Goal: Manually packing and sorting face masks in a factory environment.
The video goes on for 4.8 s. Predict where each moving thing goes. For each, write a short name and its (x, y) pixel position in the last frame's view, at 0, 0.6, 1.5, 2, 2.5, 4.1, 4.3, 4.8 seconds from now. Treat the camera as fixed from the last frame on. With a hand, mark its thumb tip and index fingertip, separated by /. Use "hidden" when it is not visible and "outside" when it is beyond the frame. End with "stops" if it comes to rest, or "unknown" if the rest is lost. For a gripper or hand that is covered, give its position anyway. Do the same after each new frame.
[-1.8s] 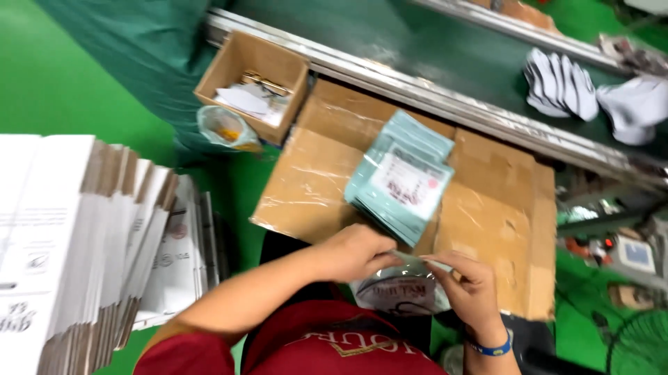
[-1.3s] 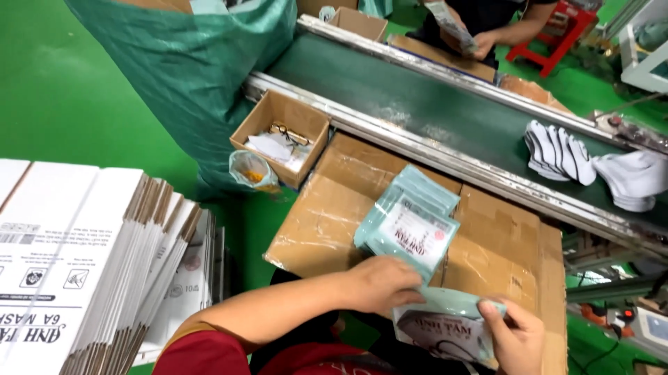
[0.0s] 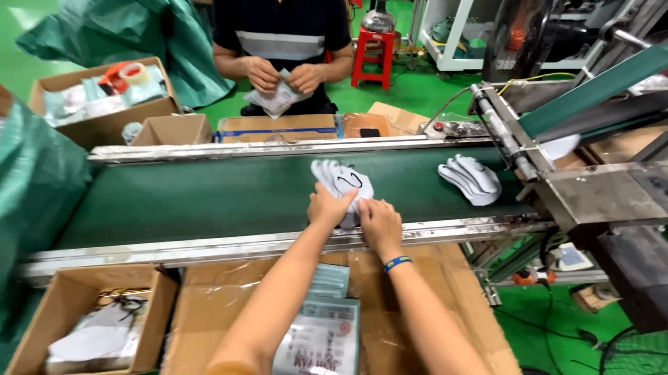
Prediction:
stack of grey face masks: (343, 185) (235, 350) outside outside outside hidden hidden hidden
teal printed mask pouch: (316, 342) (316, 342) (316, 342) (316, 342) (312, 333) outside outside outside
left hand: (354, 193)/(322, 192) (235, 374)/(214, 305) outside outside outside outside outside outside
right hand: (361, 204)/(364, 203) outside/(266, 333) outside outside outside outside outside outside

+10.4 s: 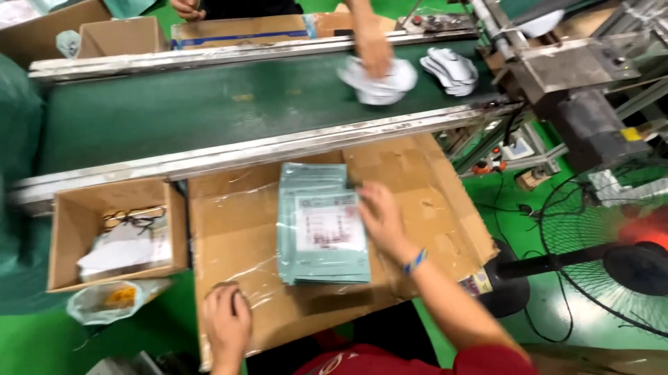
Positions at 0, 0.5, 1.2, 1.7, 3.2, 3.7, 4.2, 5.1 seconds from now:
stack of grey face masks: (451, 70) (451, 70) (451, 70) (451, 70) (370, 99) (228, 362) outside (284, 374)
left hand: (237, 297)/(233, 287) (199, 323)/(202, 311) (216, 306)/(214, 302) (220, 281)/(216, 276) (339, 164)/(316, 123) (286, 322)/(250, 278) (287, 326)/(268, 293) (285, 352)/(264, 304)
right hand: (360, 207)/(360, 192) (347, 283)/(360, 257) (360, 271)/(371, 245) (378, 217)/(387, 192) (376, 149)/(361, 152) (295, 304)/(284, 281) (301, 323)/(283, 293) (342, 264)/(338, 258)

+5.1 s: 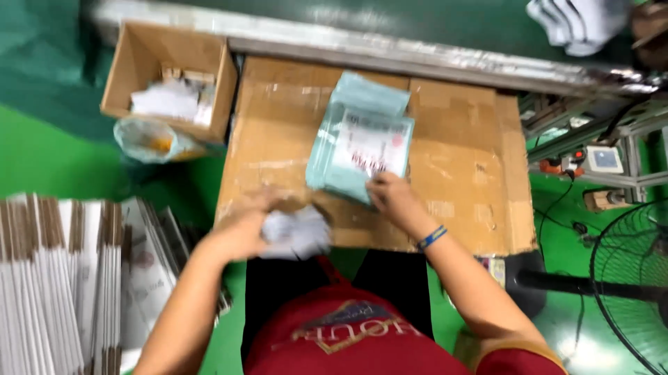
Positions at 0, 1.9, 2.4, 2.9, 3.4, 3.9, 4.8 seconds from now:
teal printed mask pouch: (368, 149) (399, 278) (387, 282) (374, 286) hidden hidden hidden
right hand: (370, 189)/(368, 182) (318, 284)/(319, 265) (341, 286)/(338, 278) (408, 262)/(404, 255) (456, 204)/(444, 203) (429, 194)/(430, 183) (415, 204)/(431, 188)

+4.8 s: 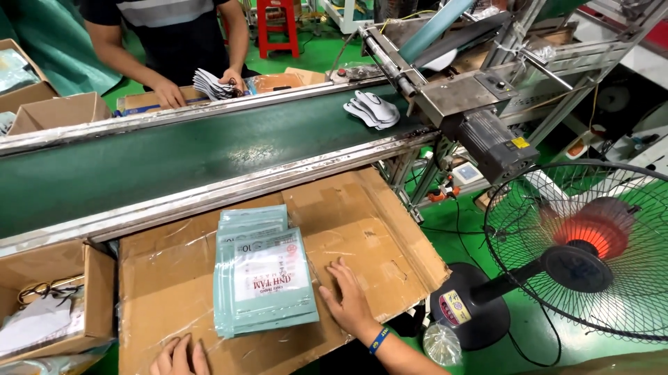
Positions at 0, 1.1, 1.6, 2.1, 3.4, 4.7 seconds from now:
stack of grey face masks: (373, 109) (373, 109) (373, 109) (373, 109) (256, 128) (229, 360)
left hand: (198, 346)/(186, 339) (199, 346)/(188, 339) (198, 346)/(189, 338) (195, 346)/(193, 337) (270, 154)/(246, 146) (268, 367)/(233, 312)
right hand: (323, 289)/(329, 268) (316, 295)/(326, 265) (317, 294)/(326, 265) (320, 278)/(326, 251) (282, 156)/(281, 149) (268, 356)/(252, 311)

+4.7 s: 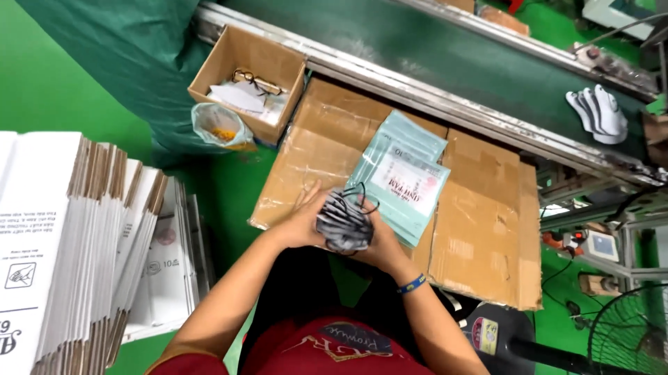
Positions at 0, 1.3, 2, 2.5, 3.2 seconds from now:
stack of grey face masks: (344, 220) (384, 258) (393, 248) (410, 207) (410, 299)
teal printed mask pouch: (405, 190) (395, 185) (401, 199) (423, 194) (398, 291)
left hand: (334, 249)/(340, 191) (351, 265)/(347, 241) (367, 243)/(368, 224) (373, 210)/(379, 205) (388, 256)/(390, 223)
right hand: (344, 241)/(357, 201) (383, 217)/(386, 217) (396, 202)/(387, 194) (380, 220)/(388, 192) (401, 263)/(397, 256)

